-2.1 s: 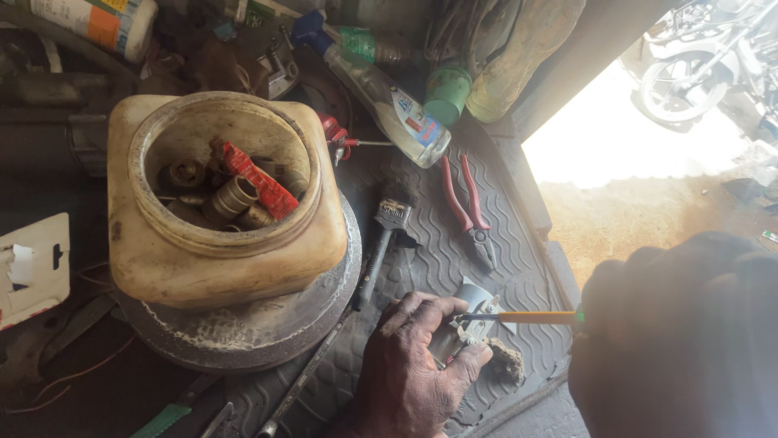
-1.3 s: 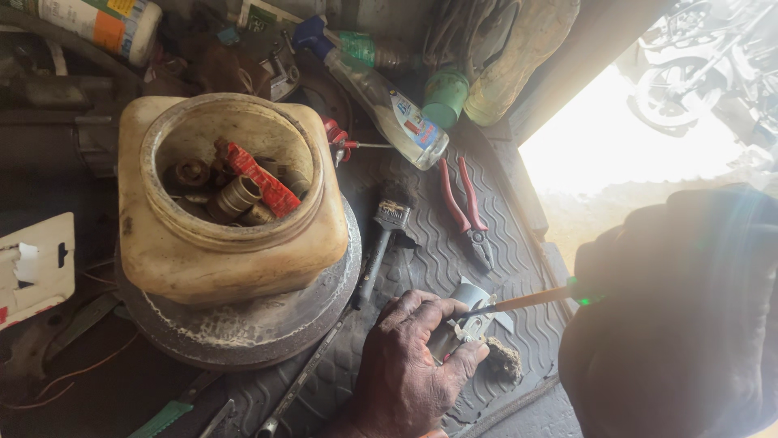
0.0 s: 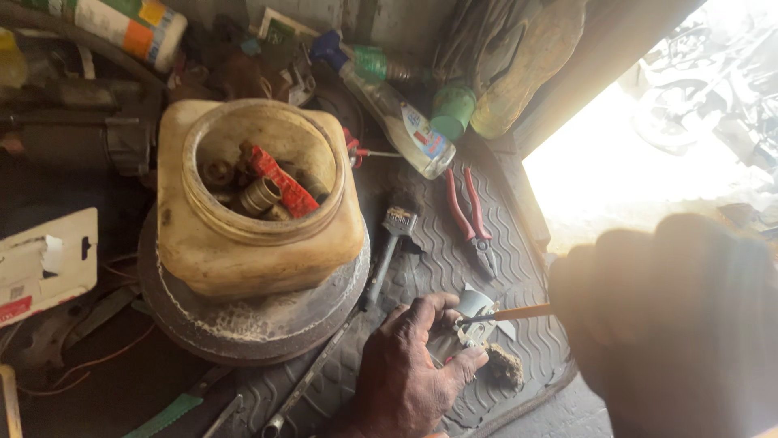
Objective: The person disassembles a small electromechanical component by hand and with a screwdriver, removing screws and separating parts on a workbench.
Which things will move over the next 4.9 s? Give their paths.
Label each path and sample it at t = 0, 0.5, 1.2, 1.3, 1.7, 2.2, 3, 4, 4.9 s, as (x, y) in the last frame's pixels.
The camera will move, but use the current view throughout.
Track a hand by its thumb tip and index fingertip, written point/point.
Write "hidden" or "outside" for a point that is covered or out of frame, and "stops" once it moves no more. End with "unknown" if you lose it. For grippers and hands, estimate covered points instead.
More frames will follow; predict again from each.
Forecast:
green-handled screwdriver: hidden hidden hidden hidden (578, 310) (596, 322) (621, 343) (627, 349) (609, 357)
silver cylindrical coil with bracket and red wire: (464, 325) (458, 340) (454, 344) stops
left hand: (478, 357)/(452, 304) (445, 334)/(457, 317) (456, 333)/(463, 321) (457, 333)/(462, 319) (455, 334)/(462, 319) (456, 335)/(464, 320) (458, 346)/(469, 325) (453, 338)/(466, 322) (452, 340)/(463, 322)

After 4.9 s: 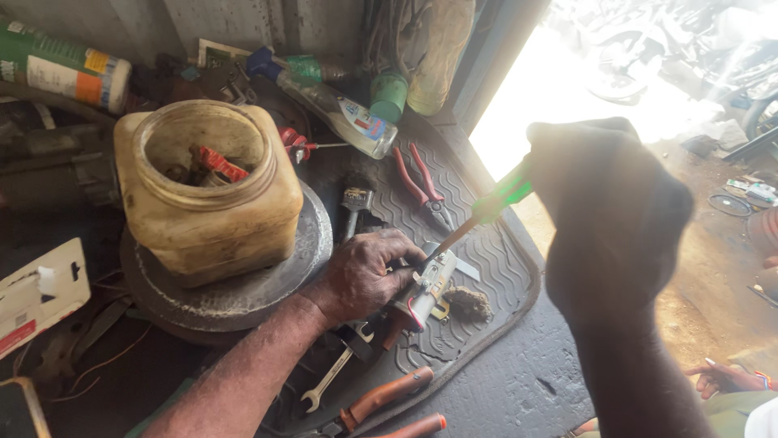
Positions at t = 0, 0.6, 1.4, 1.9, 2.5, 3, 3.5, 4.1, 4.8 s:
green-handled screwdriver: (481, 215) (485, 209) (531, 313) (523, 321) (536, 331) (572, 323) (542, 311) (516, 316) (516, 316)
small ceramic resistor with metal bracket: (436, 273) (437, 272) (433, 275) (422, 271) (422, 271) (439, 256) (373, 303) (372, 268) (390, 262)
silver cylindrical coil with bracket and red wire: (424, 291) (425, 289) (419, 287) (414, 283) (414, 283) (455, 273) (422, 301) stops
dirty wad of cotton waste: (467, 304) (467, 304) (467, 304) (467, 304) (467, 304) (467, 304) (467, 304) (467, 304) (468, 264)
left hand: (414, 275)/(420, 259) (415, 274)/(420, 261) (418, 265)/(416, 257) (411, 248)/(402, 243) (472, 344)/(460, 328) (483, 265)/(454, 255) (384, 298)/(395, 274) (366, 251)/(391, 248) (384, 238)/(411, 242)
right hand: (562, 145)/(537, 132) (533, 155)/(529, 142) (543, 241)/(540, 224) (529, 254)/(525, 239) (525, 259)/(522, 243) (547, 251)/(540, 234) (532, 246)/(525, 241) (488, 290)/(489, 270) (485, 264)/(472, 237)

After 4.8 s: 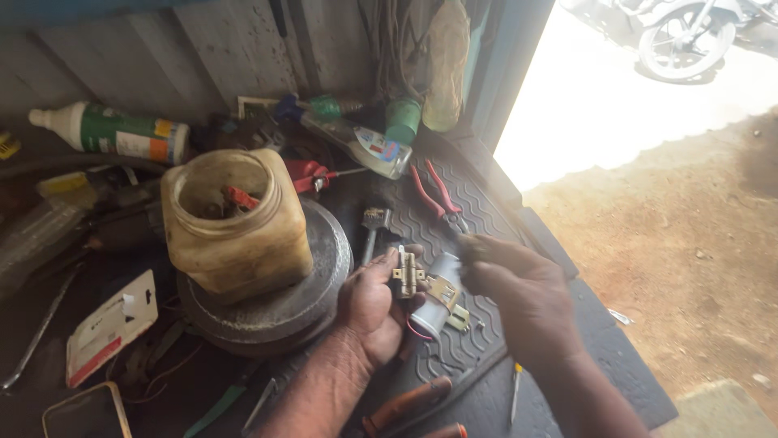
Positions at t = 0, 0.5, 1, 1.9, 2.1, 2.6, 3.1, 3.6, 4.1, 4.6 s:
small ceramic resistor with metal bracket: (407, 274) (415, 266) (416, 269) (419, 287) (418, 286) (420, 287) (417, 287) (414, 289) (405, 295) (404, 298)
dirty wad of cotton waste: (477, 270) hidden hidden (431, 256) hidden hidden hidden hidden hidden hidden
left hand: (392, 252)/(418, 253) (399, 241)/(422, 239) (402, 246)/(421, 247) (414, 262)/(423, 267) (405, 259)/(422, 262) (408, 258)/(427, 261) (407, 260)/(428, 262) (402, 258)/(422, 260) (386, 270)/(405, 262) (379, 277)/(401, 266)
right hand: (481, 268)/(470, 243) (420, 305)/(409, 301) (432, 274)/(433, 270) (427, 257)/(437, 263) (465, 235)/(456, 229) (473, 281)/(461, 280) (432, 269)/(428, 269) (450, 286)/(454, 292) (505, 263)/(485, 253) (461, 303)/(449, 300)

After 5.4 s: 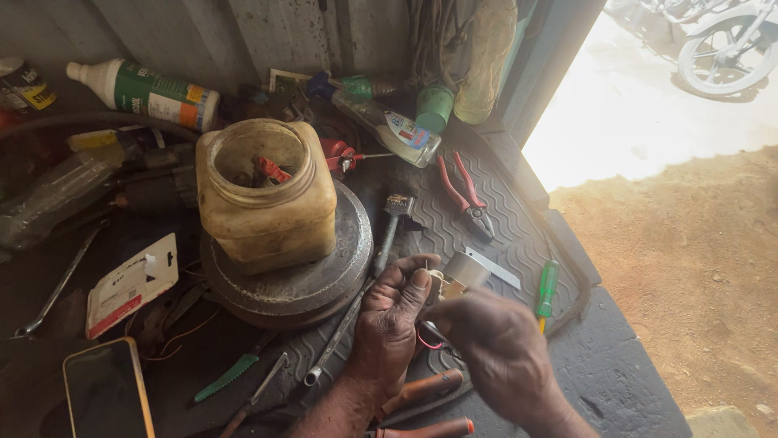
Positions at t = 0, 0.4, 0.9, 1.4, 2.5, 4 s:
small ceramic resistor with metal bracket: (433, 287) (426, 283) (430, 292) (438, 303) (426, 294) (423, 264)
left hand: (422, 273)/(436, 262) (411, 271)/(424, 256) (417, 270)/(440, 260) (429, 266)/(444, 270) (419, 263)/(433, 264) (415, 229)/(429, 227)
right hand: (441, 324)/(434, 315) (506, 319)/(507, 283) (546, 313)/(533, 279) (462, 284)/(452, 266) (456, 283)/(441, 270) (525, 336)/(515, 318)

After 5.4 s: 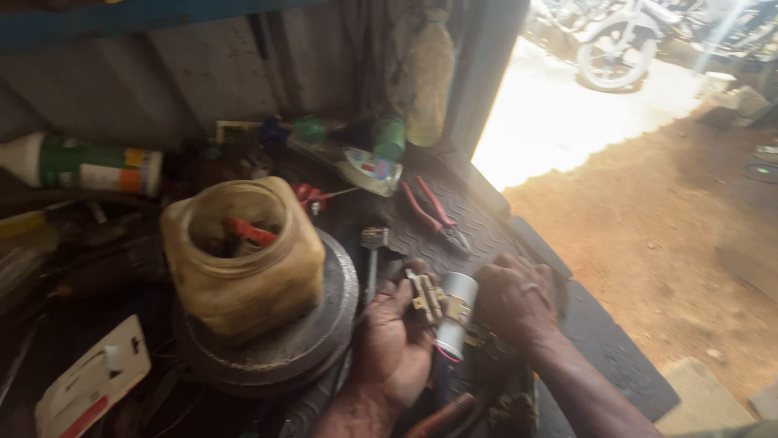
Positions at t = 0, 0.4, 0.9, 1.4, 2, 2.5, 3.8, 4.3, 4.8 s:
flat metal blade: hidden hidden hidden hidden hidden hidden (481, 304) (465, 277) (463, 293)
left hand: (404, 280)/(414, 263) (414, 279)/(425, 261) (418, 280)/(429, 263) (415, 281)/(423, 259) (411, 278)/(425, 261) (416, 278)/(424, 257) (397, 276)/(413, 270) (401, 279)/(418, 271) (413, 273)/(430, 267)
right hand: (480, 283)/(474, 280) (485, 302)/(479, 290) (458, 307)/(446, 296) (448, 312)/(445, 301) (441, 319)/(447, 321) (453, 303)/(450, 308) (491, 325)/(486, 322) (479, 293)/(479, 289) (477, 288)/(479, 282)

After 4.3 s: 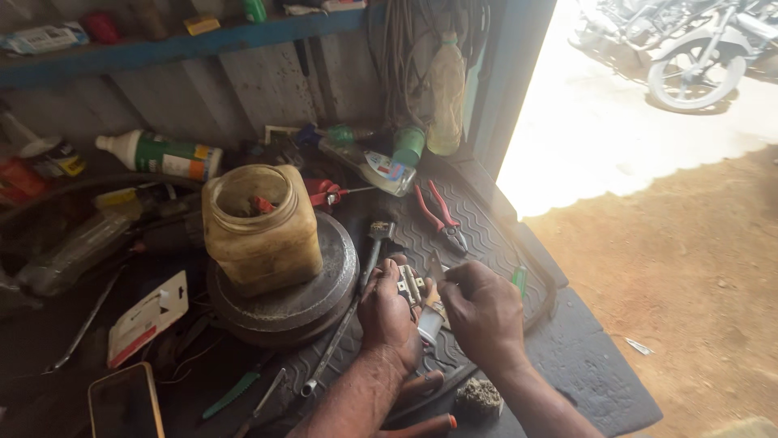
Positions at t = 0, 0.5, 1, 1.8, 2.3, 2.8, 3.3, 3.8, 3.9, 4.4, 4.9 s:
small ceramic resistor with metal bracket: (411, 285) (414, 282) (417, 277) (409, 279) (407, 281) (404, 278) (409, 277) (409, 278) (412, 274) (426, 278) hidden
silver cylindrical coil with bracket and red wire: (433, 316) (433, 316) (433, 316) (433, 316) (433, 316) (433, 316) (433, 316) (433, 316) (433, 316) (433, 316) (434, 294)
flat metal blade: (438, 268) (437, 281) (448, 286) (465, 294) (481, 324) (488, 316) (447, 287) (436, 268) (426, 268) (457, 287) (474, 315)
left hand: (385, 266)/(401, 262) (391, 259)/(409, 257) (394, 256)/(413, 255) (388, 255)/(406, 254) (388, 255)/(406, 256) (386, 255)/(402, 255) (384, 257)/(405, 256) (384, 257)/(405, 256) (386, 254)/(408, 252) (412, 249)/(423, 244) (440, 277)/(433, 241)
right hand: (442, 278)/(446, 278) (443, 275)/(448, 272) (440, 278)/(445, 278) (477, 300)/(472, 281) (495, 321)/(486, 312) (501, 315)/(486, 314) (454, 298)/(451, 294) (438, 266)/(441, 268) (431, 273)/(432, 273) (459, 294)/(458, 293) (474, 309)/(472, 308)

